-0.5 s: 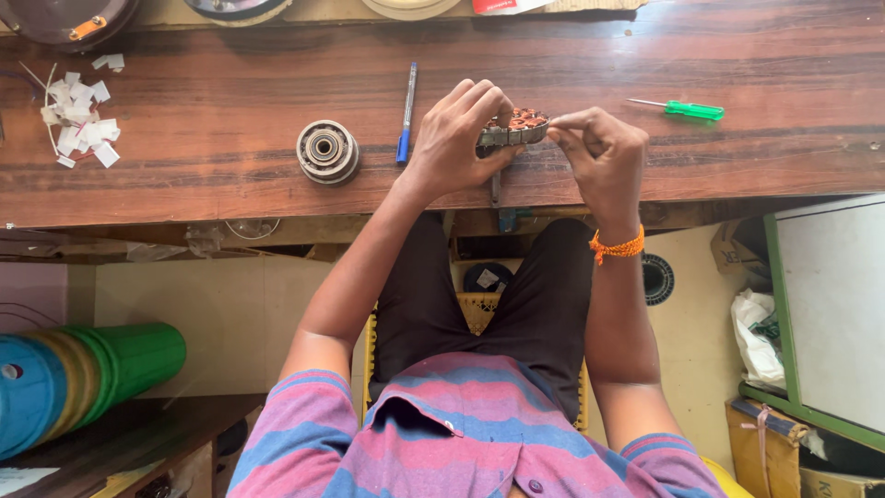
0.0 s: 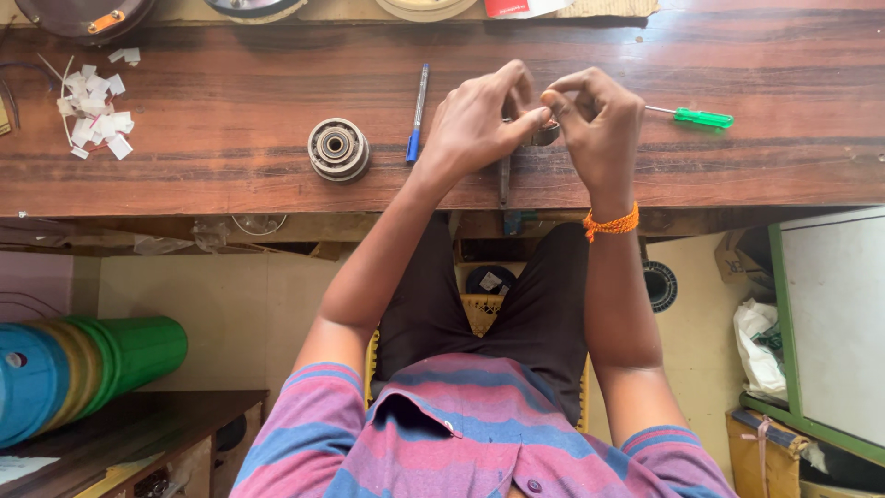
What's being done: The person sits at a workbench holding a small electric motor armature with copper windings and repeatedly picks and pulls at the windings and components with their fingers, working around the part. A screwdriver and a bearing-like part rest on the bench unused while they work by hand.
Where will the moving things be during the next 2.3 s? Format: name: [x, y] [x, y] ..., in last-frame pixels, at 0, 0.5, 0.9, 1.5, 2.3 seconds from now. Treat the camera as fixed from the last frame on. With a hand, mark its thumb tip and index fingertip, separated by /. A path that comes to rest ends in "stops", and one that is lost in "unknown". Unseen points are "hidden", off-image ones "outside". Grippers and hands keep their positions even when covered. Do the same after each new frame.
left hand: [540, 118]/[515, 105] [509, 128]/[514, 124] [530, 167]/[515, 122] [541, 145]/[512, 120] [520, 143]/[511, 127]
right hand: [548, 91]/[554, 88] [518, 151]/[524, 151] [525, 169]/[526, 175] [539, 108]/[548, 106] [517, 164]/[520, 169]

